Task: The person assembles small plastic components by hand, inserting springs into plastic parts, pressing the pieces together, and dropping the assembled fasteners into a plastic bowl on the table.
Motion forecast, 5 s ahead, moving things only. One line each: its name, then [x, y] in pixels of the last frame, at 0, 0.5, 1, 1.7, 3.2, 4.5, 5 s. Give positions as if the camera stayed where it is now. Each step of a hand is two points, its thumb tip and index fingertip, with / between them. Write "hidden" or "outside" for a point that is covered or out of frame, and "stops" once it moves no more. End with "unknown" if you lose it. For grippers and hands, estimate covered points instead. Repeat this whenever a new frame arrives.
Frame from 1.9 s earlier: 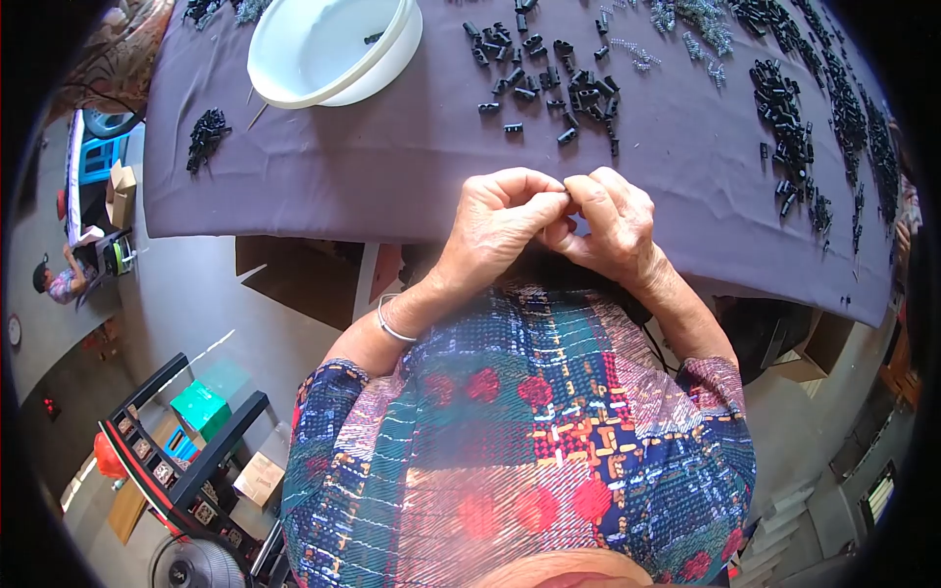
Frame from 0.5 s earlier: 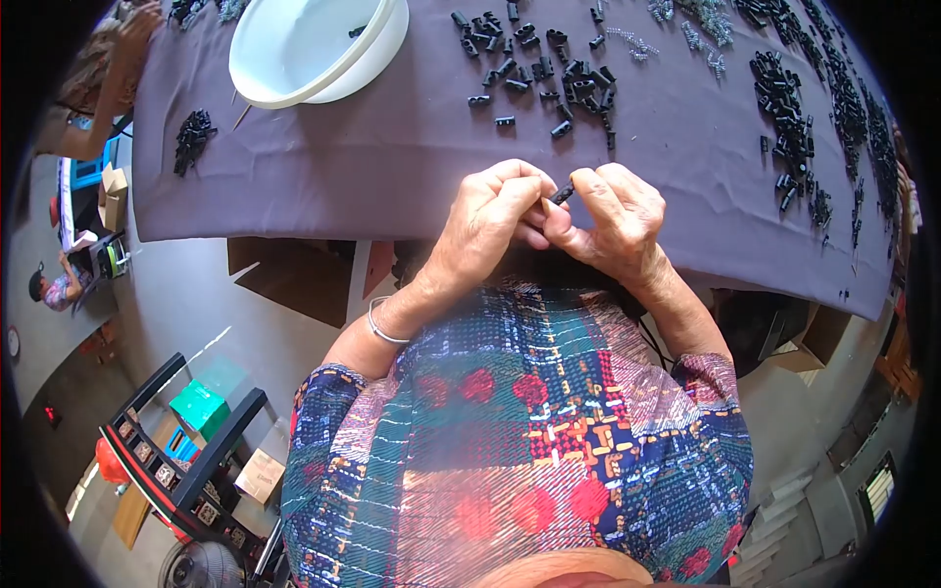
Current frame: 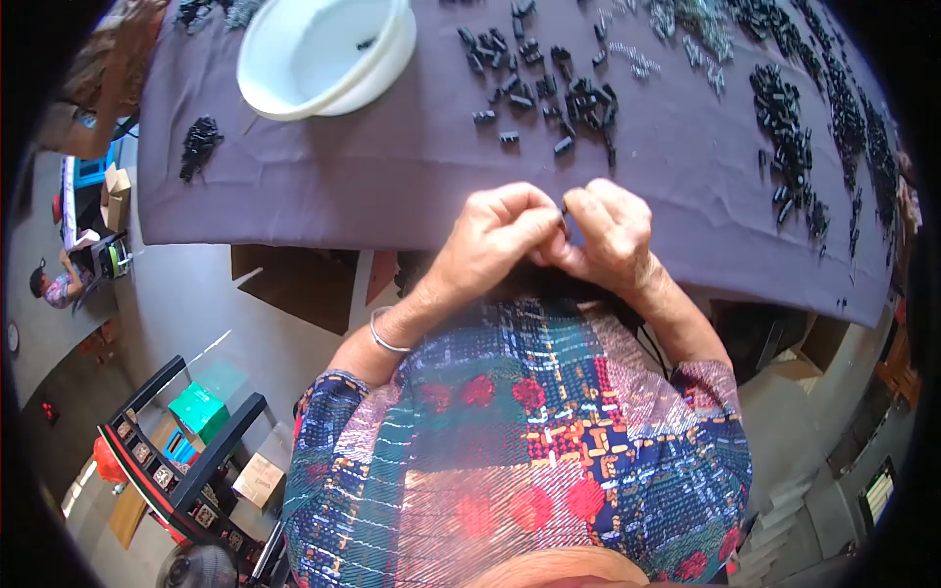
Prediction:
black plastic cord fastener: [565, 213] [327, 39] [325, 46] stops
black plastic fastener barrel: [484, 116] [484, 116] [484, 116] [493, 148] [533, 178] [567, 224] [512, 201]
small metal spring: hidden hidden hidden [681, 108] [592, 183] hidden hidden
left hand: [551, 208]/[559, 226] [308, 63]/[294, 39] [481, 122]/[477, 108] [493, 159]/[491, 140] [510, 174]/[520, 165] [545, 220]/[559, 212] [489, 203]/[504, 197]
right hand: [549, 214]/[581, 223] [578, 204]/[583, 172] [643, 156]/[648, 138] [681, 113]/[687, 108] [599, 187]/[598, 171] [573, 234]/[568, 212] [558, 153]/[558, 139]

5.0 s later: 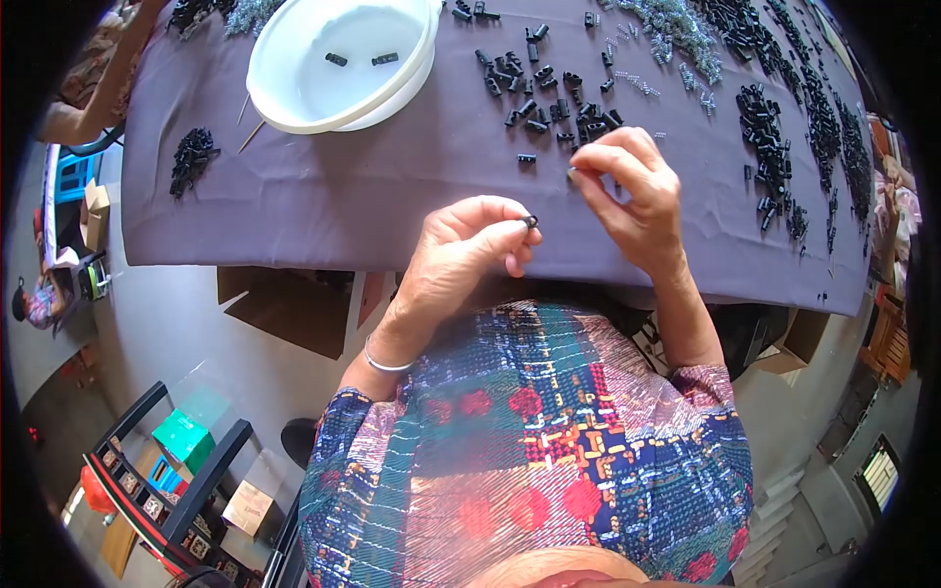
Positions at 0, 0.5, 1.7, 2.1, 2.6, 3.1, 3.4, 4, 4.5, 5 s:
black plastic fastener barrel: [531, 222] [523, 217] [582, 216] [575, 216] [565, 210] [558, 212] [564, 202] [580, 218] [583, 205] [585, 212]
black plastic fastener plunger: [526, 159] [549, 173] [596, 216] [589, 215] [576, 209] [567, 211] [568, 198] [585, 209] stops
left hand: [516, 224]/[527, 218] [510, 220]/[520, 213] [576, 225]/[576, 210] [571, 227]/[572, 208] [563, 219]/[565, 206] [558, 217]/[561, 206] [551, 210]/[556, 201] [558, 210]/[576, 210] [573, 206]/[582, 210] [579, 216]/[581, 220]
right hand: [576, 176]/[579, 164] [560, 177]/[559, 166] [602, 225]/[613, 211] [597, 223]/[606, 209] [587, 217]/[593, 206] [576, 220]/[580, 205] [567, 223]/[575, 195] [576, 230]/[594, 197] [571, 232]/[592, 192] [573, 232]/[591, 201]

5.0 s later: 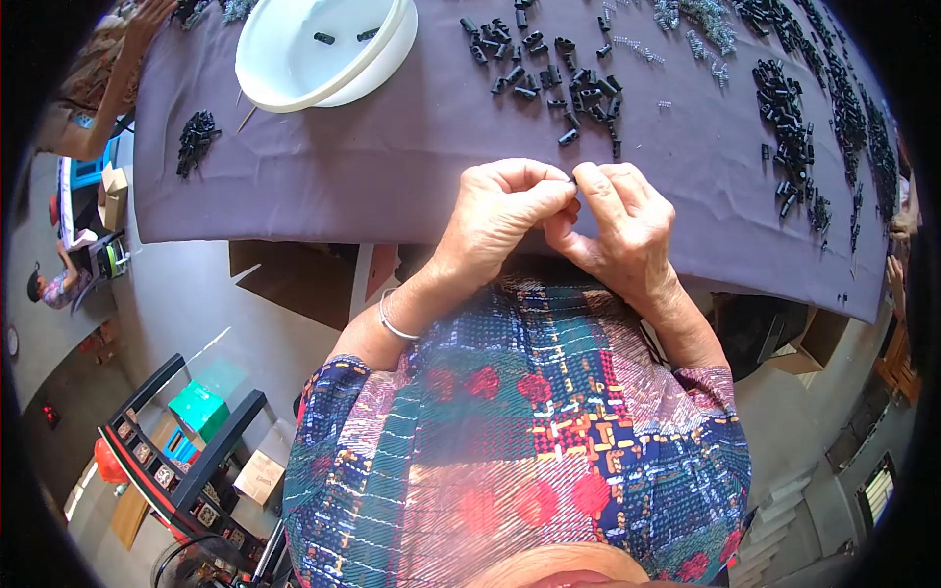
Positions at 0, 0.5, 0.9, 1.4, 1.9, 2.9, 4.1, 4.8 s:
black plastic fastener barrel: [573, 182] [570, 198] [564, 205] [434, 125] [324, 49] stops
black plastic fastener barrel: [568, 137] [568, 137] [568, 137] [568, 137] [568, 137] [539, 141] [565, 198] [540, 182]
small metal spring: [663, 104] [663, 104] [663, 104] [663, 104] [663, 104] [645, 130] hidden hidden
left hand: [566, 186]/[571, 191] [553, 182]/[569, 205] [548, 190]/[558, 222] [423, 143]/[424, 122] [395, 63]/[384, 49] [533, 153]/[534, 134] [548, 196]/[557, 188] [527, 185]/[541, 182]
right hand: [563, 204]/[579, 170] [560, 193]/[588, 179] [557, 200]/[578, 191] [601, 177]/[614, 154] [662, 152]/[669, 145] [651, 140]/[657, 127] [578, 208]/[575, 184] [565, 116]/[556, 96]

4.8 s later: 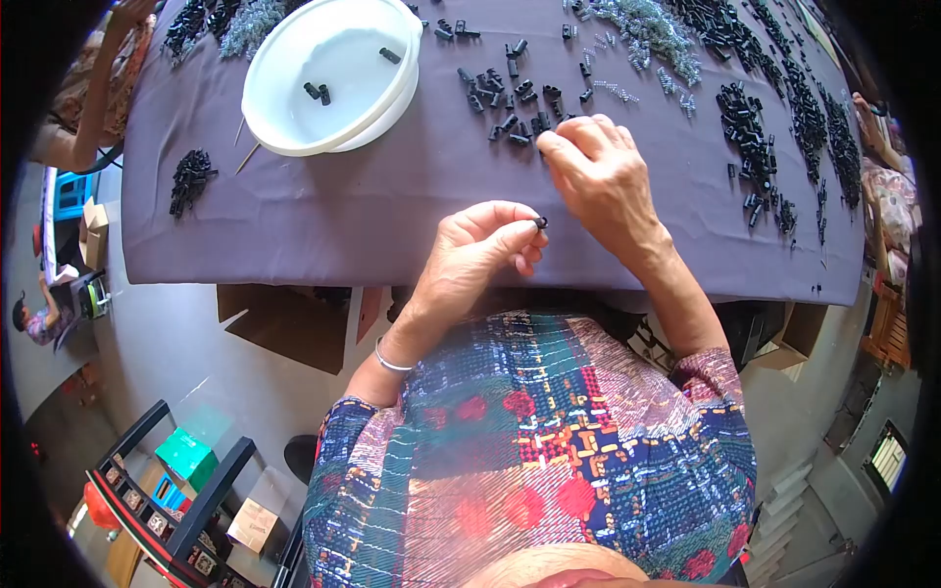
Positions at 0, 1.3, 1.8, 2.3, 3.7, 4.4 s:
black plastic fastener barrel: [540, 222] [573, 215] [567, 211] [559, 207] [573, 211] [567, 214]
black plastic fastener plunger: [543, 153] [589, 210] [580, 207] [567, 204] [575, 206] hidden
left hand: [528, 226]/[539, 222] [561, 223]/[567, 210] [559, 217]/[562, 204] [553, 215]/[555, 201] [560, 211]/[572, 213] [565, 222]/[568, 218]
right hand: [556, 160]/[548, 143] [588, 224]/[602, 206] [582, 219]/[593, 206] [571, 213]/[580, 203] [564, 226]/[581, 197] [558, 239]/[574, 201]

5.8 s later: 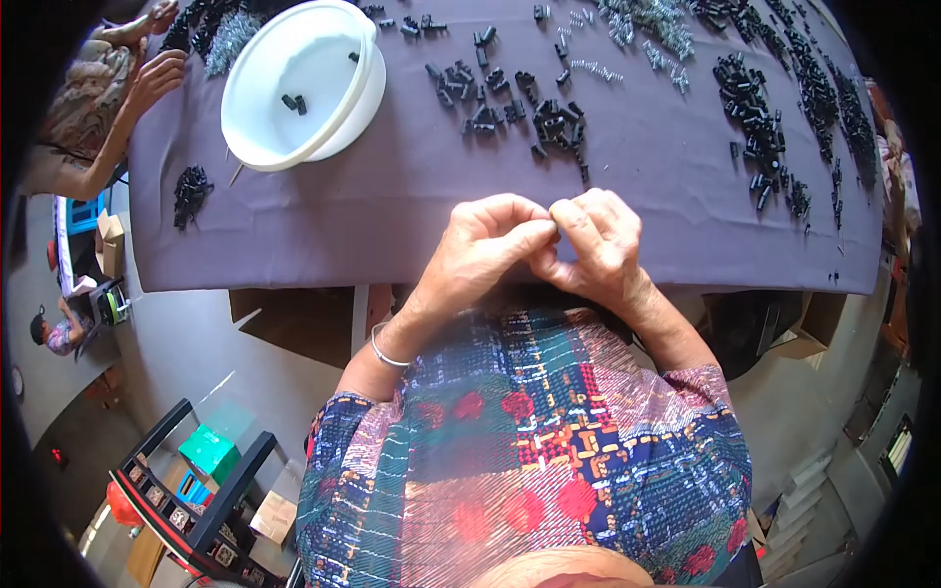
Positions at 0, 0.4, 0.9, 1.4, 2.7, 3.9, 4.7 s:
black plastic fastener barrel: [551, 215] [338, 104] [299, 67] stops
black plastic fastener barrel: hidden hidden [513, 244] [513, 244] hidden [532, 198] [549, 239]
left hand: [544, 224]/[552, 225] [335, 120]/[325, 103] [448, 181]/[442, 156] [498, 232]/[501, 218] [507, 187]/[509, 175] [523, 213]/[520, 191] [536, 237]/[547, 230]
right hand: [543, 233]/[559, 218] [595, 158]/[594, 146] [585, 159]/[585, 143] [567, 258]/[562, 238] [578, 69]/[579, 59] [564, 203]/[558, 188] [558, 246]/[557, 227]

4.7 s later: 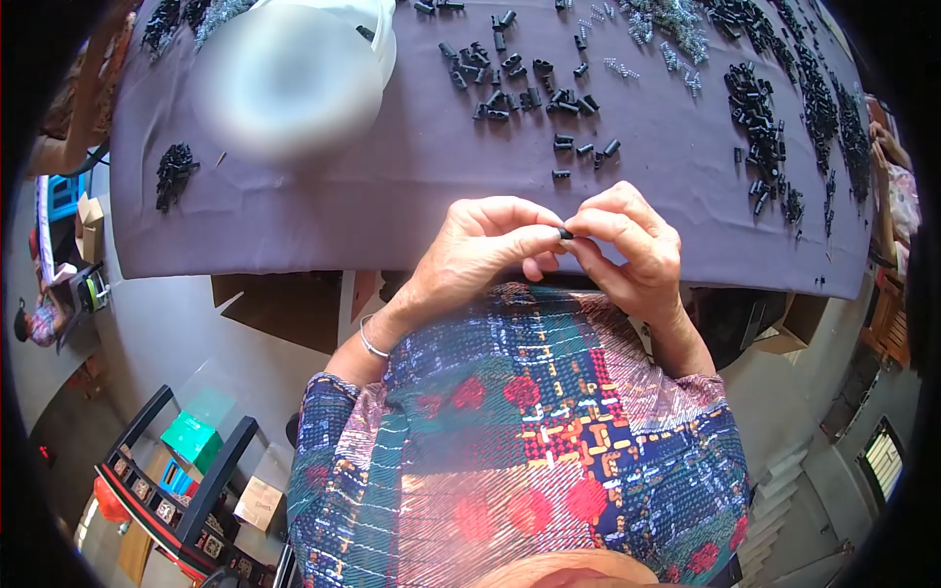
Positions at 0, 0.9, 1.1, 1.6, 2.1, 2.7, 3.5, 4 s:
black plastic fastener barrel: [565, 234] [537, 190] [550, 189] [561, 192] [554, 192] [542, 189] [552, 177] [567, 189]
black plastic fastener plunger: [560, 173] [573, 174] [573, 183] [574, 189] [563, 190] [553, 187] [559, 173] [569, 181]
left hand: [552, 231]/[561, 223] [524, 190]/[535, 192] [534, 191]/[547, 193] [546, 195]/[552, 190] [543, 197]/[546, 188] [532, 195]/[537, 185] [531, 181]/[545, 179] [541, 181]/[556, 185]
right hand: [572, 241]/[575, 223] [579, 182]/[577, 162] [581, 192]/[584, 170] [577, 202]/[589, 184] [571, 198]/[578, 186] [559, 196]/[564, 185] [553, 198]/[564, 161] [562, 209]/[575, 167]

